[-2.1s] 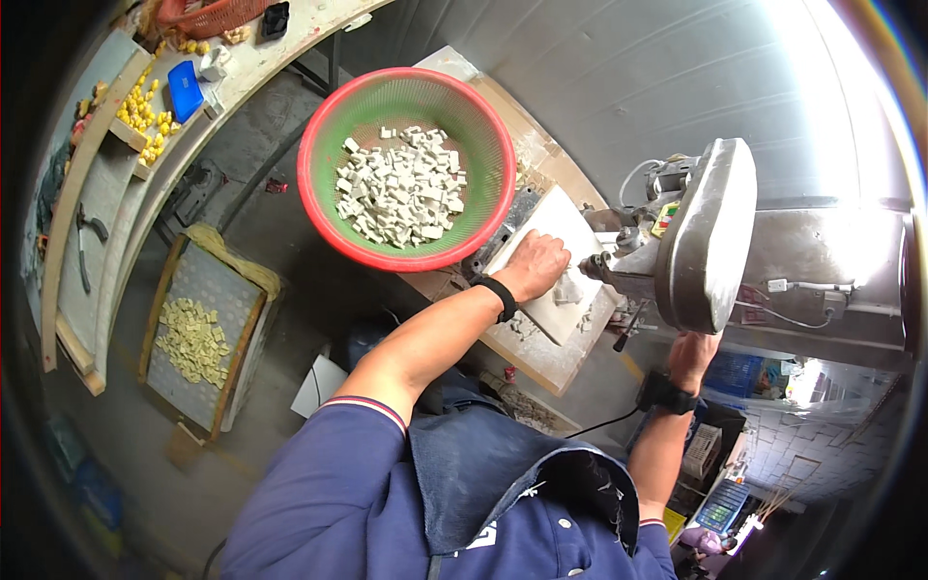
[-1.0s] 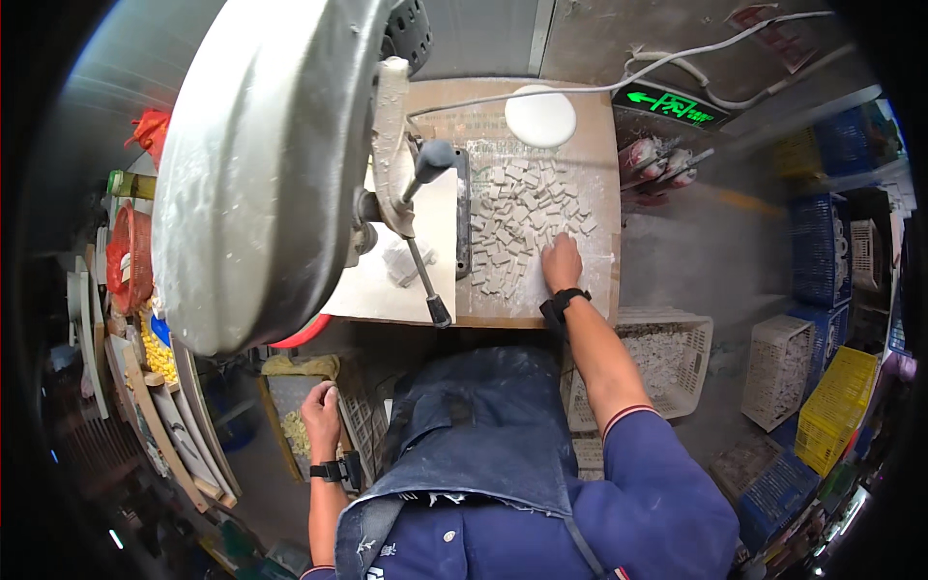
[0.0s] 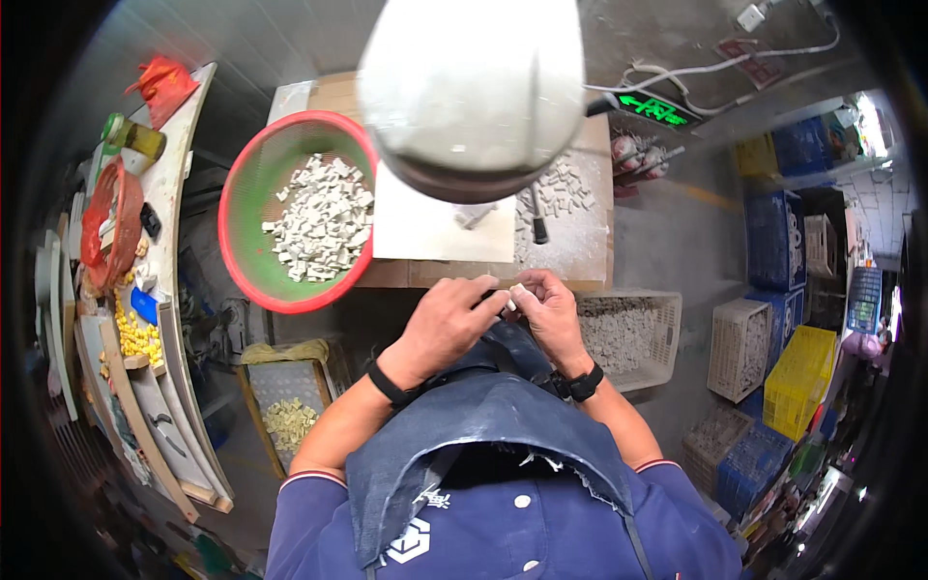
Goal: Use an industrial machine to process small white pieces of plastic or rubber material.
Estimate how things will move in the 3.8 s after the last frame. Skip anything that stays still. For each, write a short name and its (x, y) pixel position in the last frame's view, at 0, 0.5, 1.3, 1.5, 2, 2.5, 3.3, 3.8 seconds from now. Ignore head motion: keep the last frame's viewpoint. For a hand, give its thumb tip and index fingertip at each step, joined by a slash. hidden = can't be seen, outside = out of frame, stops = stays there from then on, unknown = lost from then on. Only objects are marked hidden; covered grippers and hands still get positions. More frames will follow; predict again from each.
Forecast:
drill press feed handle with black knobs: (536, 210) (536, 210) (536, 210) (536, 210) (518, 209) (520, 210) (502, 214) (500, 203)
small white piece: (515, 294) (463, 262) hidden hidden hidden hidden hidden hidden
left hand: (490, 317)/(504, 294) (453, 282)/(449, 263) (440, 204)/(435, 193) (444, 200)/(440, 189) (444, 193)/(448, 185) stops
right hand: (519, 287)/(517, 279) (471, 259)/(471, 251) (616, 214)/(609, 207) (632, 175)/(625, 161) (644, 124)/(634, 89) (657, 120)/(636, 88) (655, 133)/(634, 110) (650, 149)/(639, 130)

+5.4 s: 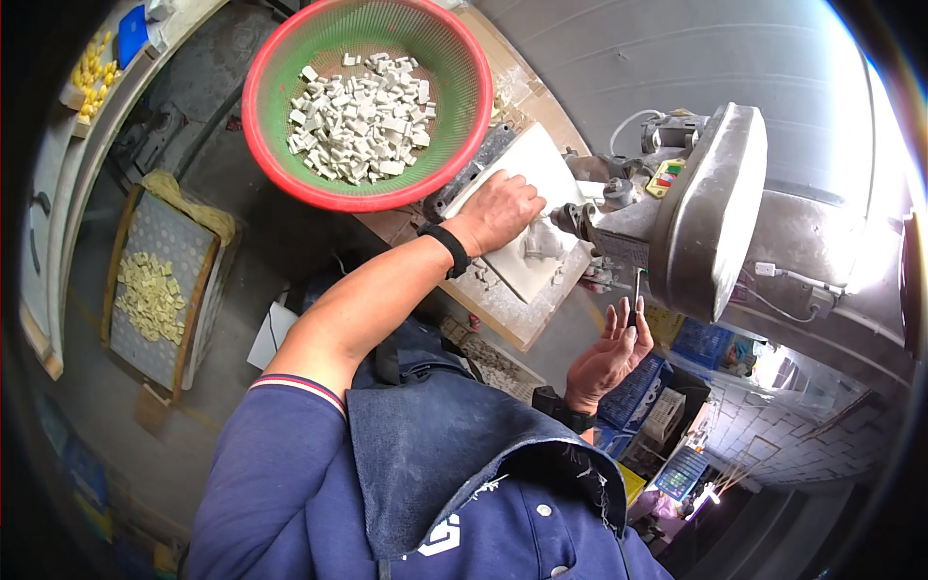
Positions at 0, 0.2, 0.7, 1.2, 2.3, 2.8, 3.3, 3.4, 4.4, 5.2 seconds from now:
drill press feed handle with black knobs: (635, 287) (635, 288) (630, 286) (611, 292) (618, 280) (618, 280) (618, 280) (618, 280) (618, 280) (610, 289)
small white piece: hidden hidden hidden hidden hidden (527, 266) (539, 328) (538, 331) (513, 227) hidden
left hand: (526, 209)/(533, 210) (525, 209)/(534, 209) (525, 211)/(534, 209) (515, 198)/(518, 193) (351, 287)/(352, 278) (395, 309)/(395, 300) (510, 342)/(524, 324) (519, 340)/(543, 317) (507, 230)/(509, 217) (532, 216)/(533, 209)
right hand: (635, 332)/(641, 314) (631, 332)/(636, 314) (621, 330)/(629, 315) (685, 291)/(698, 272) (510, 273)/(518, 268) (524, 269)/(527, 262) (543, 333)/(545, 315) (545, 334)/(542, 314) (564, 318)/(557, 312) (687, 289)/(695, 269)

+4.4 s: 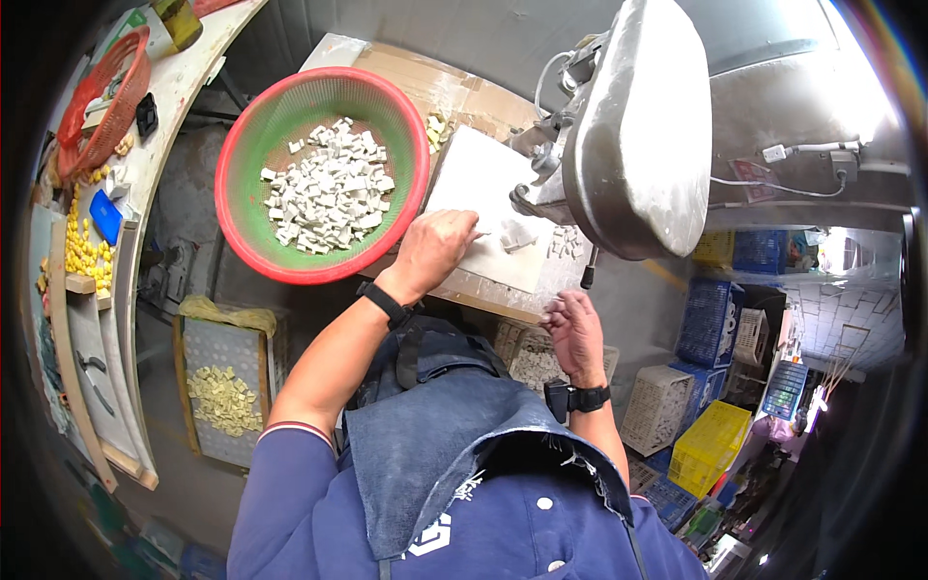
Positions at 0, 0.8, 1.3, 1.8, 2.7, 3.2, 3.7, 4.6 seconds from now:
drill press feed handle with black knobs: (592, 264) (588, 254) (587, 256) (576, 253) (589, 245) (609, 238) (590, 259) (591, 261)
left hand: (476, 237)/(472, 225) (498, 212)/(495, 206) (497, 208)/(496, 205) (496, 209)/(497, 205) (492, 207)/(495, 206) (496, 207)/(496, 206) (475, 203)/(469, 203) (375, 281)/(373, 271)
right hand: (571, 294)/(564, 291) (680, 217)/(684, 191) (687, 213)/(687, 187) (680, 225)/(685, 203) (650, 268)/(644, 257) (638, 277)/(631, 264) (682, 216)/(681, 187) (506, 273)/(517, 260)

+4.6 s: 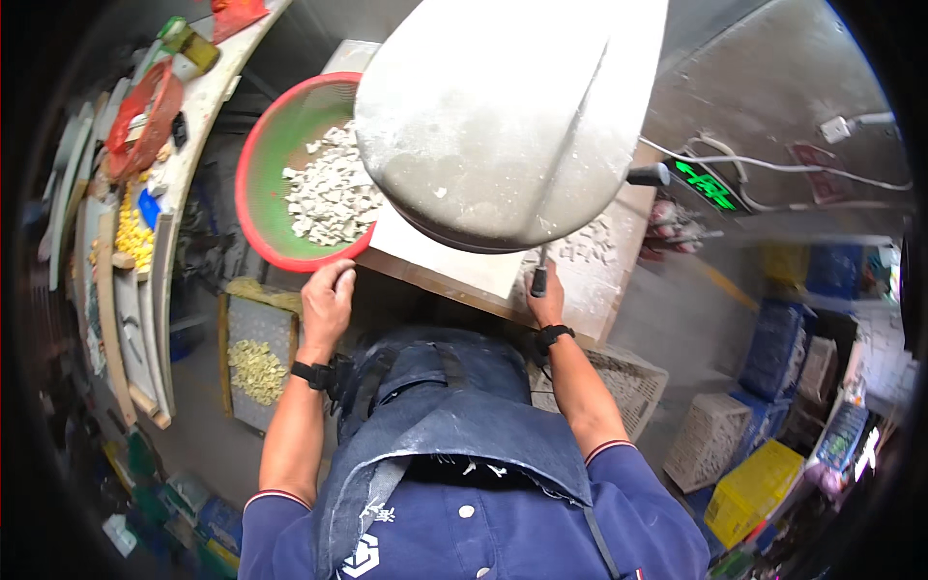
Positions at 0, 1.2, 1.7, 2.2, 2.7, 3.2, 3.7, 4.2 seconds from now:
small white piece: hidden (553, 290) (483, 325) (433, 243) (451, 224) (451, 218) (443, 222) hidden
left hand: (350, 273)/(349, 264) (392, 314)/(396, 305) (470, 334)/(478, 312) (440, 246)/(443, 229) (449, 222)/(457, 221) (449, 221)/(444, 205) (437, 232)/(432, 224) (444, 242)/(440, 224)
right hand: (526, 277)/(542, 263) (550, 287)/(557, 285) (491, 338)/(497, 325) (589, 301)/(589, 291) (607, 282)/(608, 268) (609, 282)/(608, 270) (592, 278)/(594, 267) (596, 268)/(597, 258)

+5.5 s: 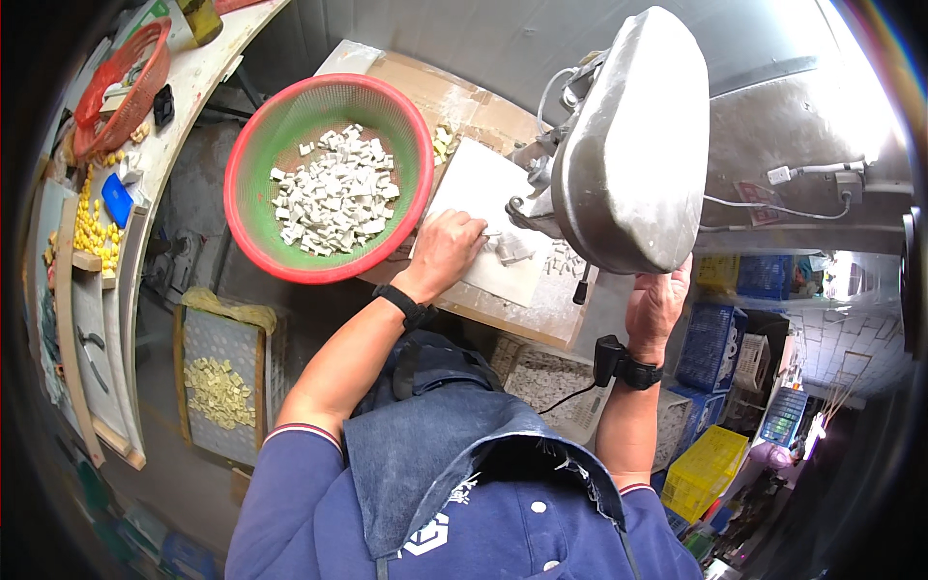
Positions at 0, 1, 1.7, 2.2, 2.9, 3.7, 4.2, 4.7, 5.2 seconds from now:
right hand: (660, 253)/(668, 231) (673, 227)/(680, 207) (671, 234)/(680, 210) stops

